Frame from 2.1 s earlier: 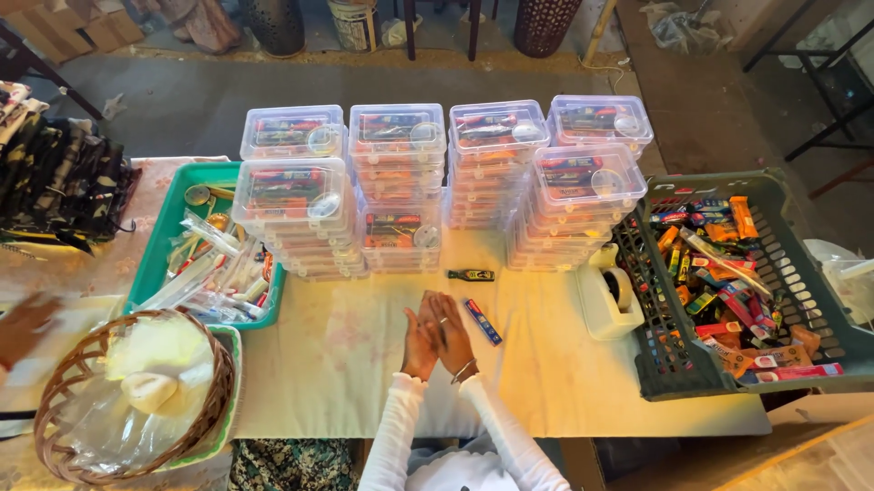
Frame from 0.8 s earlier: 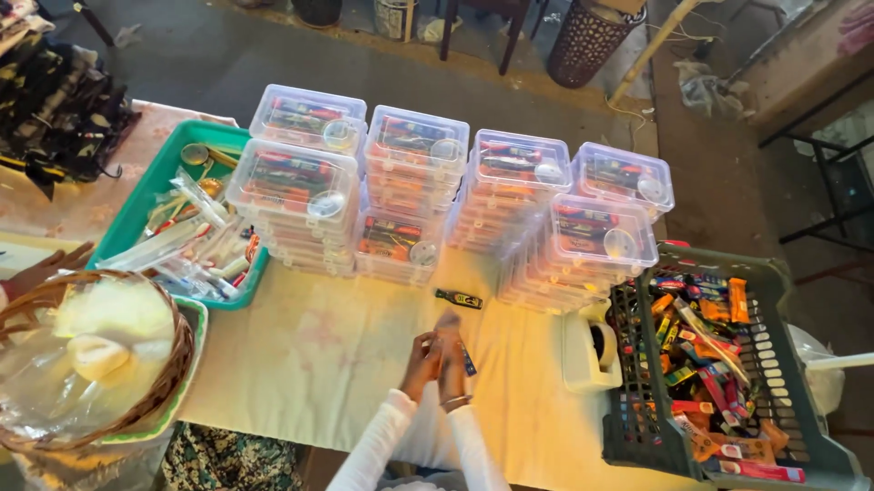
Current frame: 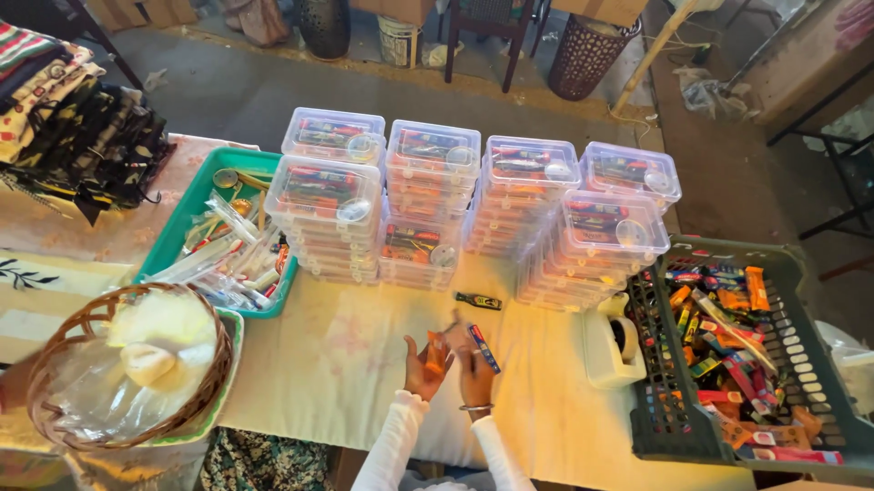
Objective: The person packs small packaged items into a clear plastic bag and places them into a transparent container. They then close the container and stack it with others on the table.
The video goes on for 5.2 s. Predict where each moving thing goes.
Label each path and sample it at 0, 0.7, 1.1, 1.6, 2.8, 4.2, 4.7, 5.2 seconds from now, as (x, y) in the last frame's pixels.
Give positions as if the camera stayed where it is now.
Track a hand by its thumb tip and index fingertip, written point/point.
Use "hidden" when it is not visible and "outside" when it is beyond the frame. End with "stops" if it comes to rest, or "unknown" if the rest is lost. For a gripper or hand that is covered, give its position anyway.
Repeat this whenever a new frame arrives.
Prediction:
orange sachet: (436, 352) (432, 366) (424, 341) hidden (433, 376) (433, 362) (433, 364) (439, 372)
small brown wiping cloth: (457, 336) (479, 333) (491, 332) (430, 335) (454, 337) (438, 335) (447, 334) (455, 333)
left hand: (404, 335)/(439, 332) (417, 340)/(430, 336) (421, 330)/(431, 329) (395, 328)/(432, 331) (422, 330)/(448, 353) (406, 326)/(444, 334) (413, 324)/(445, 339) (442, 333)/(460, 336)
right hand: (470, 348)/(467, 345) (425, 363)/(425, 344) (488, 337)/(485, 341) (431, 358)/(431, 339) (456, 337)/(449, 334) (430, 354)/(430, 335) (442, 348)/(441, 333) (452, 339)/(451, 327)

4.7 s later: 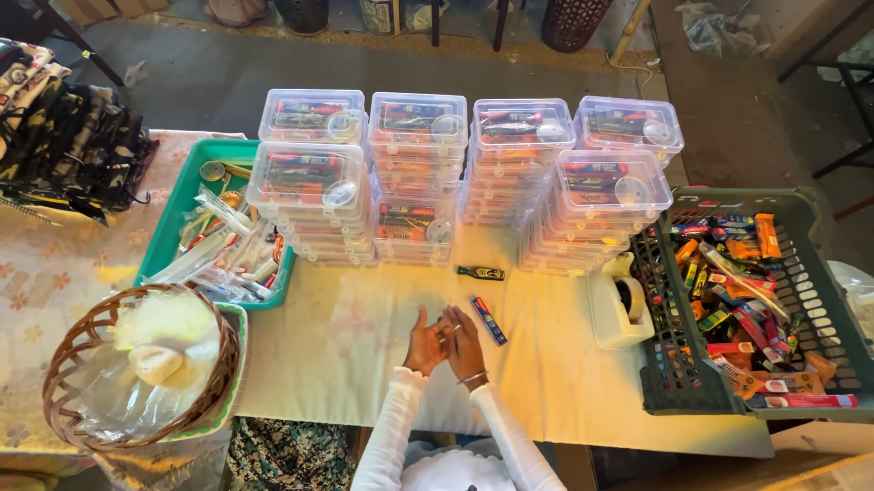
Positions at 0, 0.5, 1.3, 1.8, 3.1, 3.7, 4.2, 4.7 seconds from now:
orange sachet: (442, 342) (449, 350) (459, 332) hidden hidden hidden (444, 342) hidden
small brown wiping cloth: (453, 312) (462, 311) (475, 305) (452, 303) hidden hidden (449, 305) hidden
left hand: (419, 305)/(453, 317) (449, 311)/(468, 312) (458, 322)/(453, 303) (440, 304)/(458, 293) (418, 303)/(445, 299) (416, 304)/(444, 298) (433, 304)/(462, 321) (411, 301)/(441, 299)
right hand: (449, 327)/(447, 311) (459, 317)/(458, 305) (484, 310)/(476, 302) (456, 319)/(444, 303) (435, 321)/(438, 293) (436, 320)/(438, 296) (455, 308)/(449, 308) (429, 322)/(429, 300)

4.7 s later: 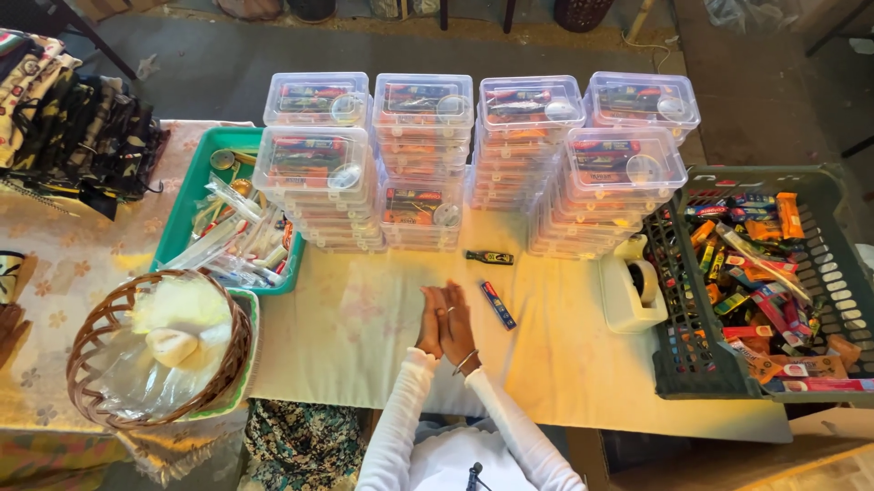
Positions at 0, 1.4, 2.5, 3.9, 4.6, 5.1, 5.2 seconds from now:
small brown wiping cloth: hidden (478, 284) (482, 283) hidden hidden (443, 290) (444, 291)
left hand: (421, 288)/(452, 286) (441, 292)/(481, 297) (466, 307)/(463, 295) (417, 287)/(444, 285) (407, 288)/(439, 285) (421, 290)/(454, 285) (425, 288)/(453, 283)
right hand: (439, 309)/(439, 286) (477, 292)/(481, 276) (501, 289)/(488, 290) (436, 310)/(438, 290) (437, 308)/(435, 284) (457, 302)/(459, 284) (443, 309)/(441, 288)

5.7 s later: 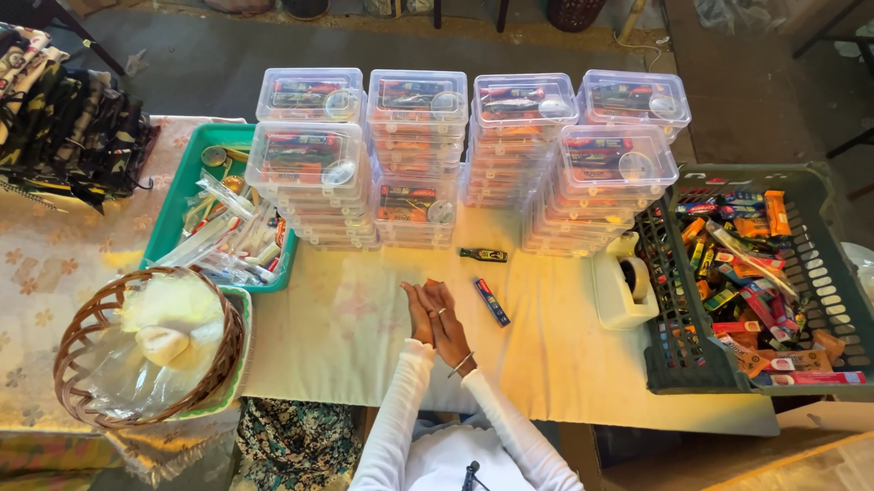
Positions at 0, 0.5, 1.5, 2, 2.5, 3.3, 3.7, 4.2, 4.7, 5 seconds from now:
orange sachet: hidden hidden (455, 311) (444, 298) (434, 284) (448, 316) (454, 331) (452, 309) (450, 286) (440, 290)
small brown wiping cloth: (444, 289) (447, 291) (466, 277) (446, 281) hidden hidden (455, 291) (457, 294) (460, 297) (454, 288)
left hand: (402, 293)/(424, 298) (455, 293)/(467, 296) (456, 297)/(449, 284) (442, 289)/(453, 288) (413, 284)/(435, 276) (417, 286)/(443, 278) (459, 301)/(468, 305) (430, 291)/(426, 282) (417, 289)/(446, 286) (445, 295)/(466, 301)
right hand: (436, 308)/(433, 285) (456, 300)/(459, 286) (470, 293)/(475, 275) (449, 301)/(454, 276) (431, 315)/(436, 288) (432, 317)/(428, 291) (461, 297)/(458, 288) (442, 310)/(451, 289) (433, 311)/(436, 285) (460, 297)/(465, 278)

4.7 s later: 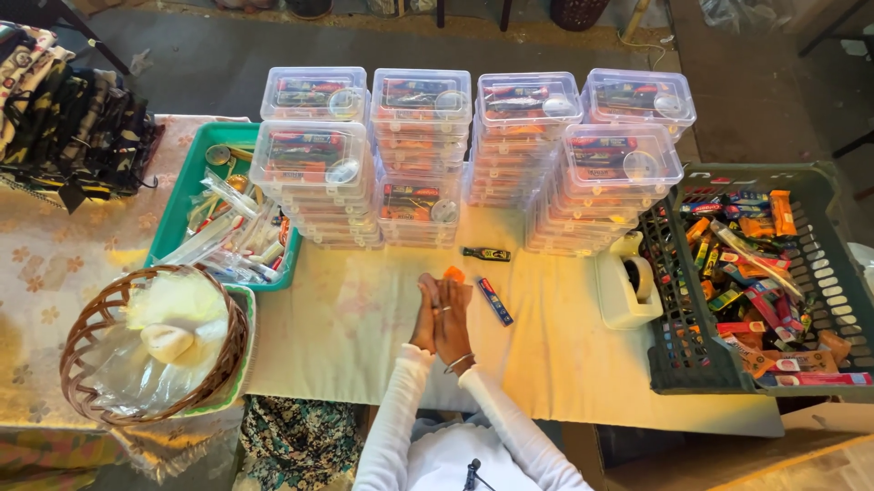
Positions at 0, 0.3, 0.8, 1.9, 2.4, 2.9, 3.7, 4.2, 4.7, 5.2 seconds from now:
orange sachet: (452, 282) (442, 287) (426, 293) (396, 294) stops
blue and red small carton: (494, 301) (494, 301) (494, 301) hidden (478, 320) (460, 315) (449, 281) (478, 306) (469, 281) (478, 319)
small brown wiping cloth: (462, 293) (456, 284) hidden (438, 291) (501, 286) (489, 279) (498, 284) (496, 291) (491, 293) (511, 296)
left hand: (419, 286)/(447, 283) (446, 291)/(468, 298) (418, 288)/(435, 283) (459, 318)/(459, 310) (478, 340)/(476, 328) (454, 304)/(466, 325) (451, 296)/(442, 281) (476, 330)/(478, 298) (458, 297)/(455, 280) (477, 335)/(478, 311)
right hand: (435, 307)/(438, 281) (461, 294)/(467, 275) (434, 315)/(437, 295) (460, 294)/(457, 291) (494, 284)/(494, 289) (486, 285)/(478, 285) (497, 288)/(495, 287) (499, 283)/(482, 284) (508, 289)/(496, 276) (516, 280)/(501, 286)

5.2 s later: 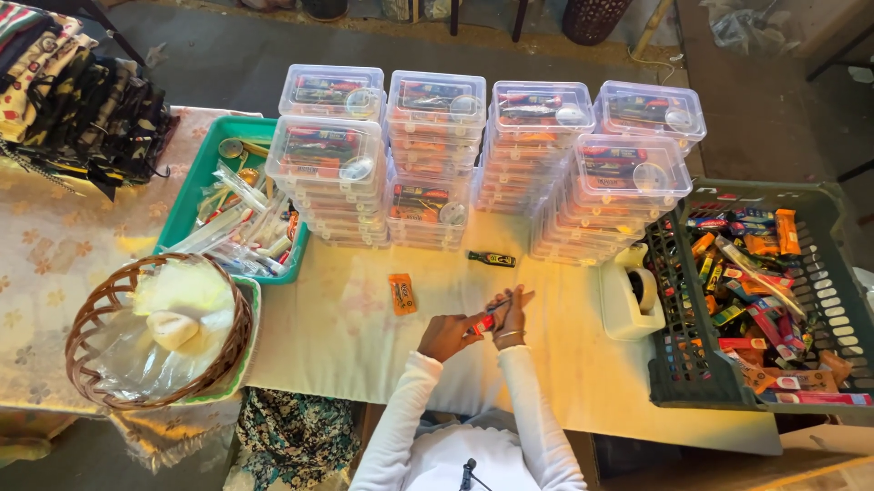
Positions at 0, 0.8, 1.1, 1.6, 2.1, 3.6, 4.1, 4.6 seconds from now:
left hand: (482, 338)/(484, 315) (480, 316)/(481, 334) (479, 330)/(470, 334) (473, 310)/(479, 331) (484, 327)/(471, 326) (474, 331)/(470, 316) (479, 326)/(471, 323) (474, 321)/(480, 339)
right hand: (522, 286)/(507, 291) (519, 284)/(510, 293) (516, 288)/(513, 306) (502, 287)/(495, 295) (491, 290)/(491, 300) (494, 290)/(492, 293) (527, 286)/(514, 298) (528, 289)/(521, 298)

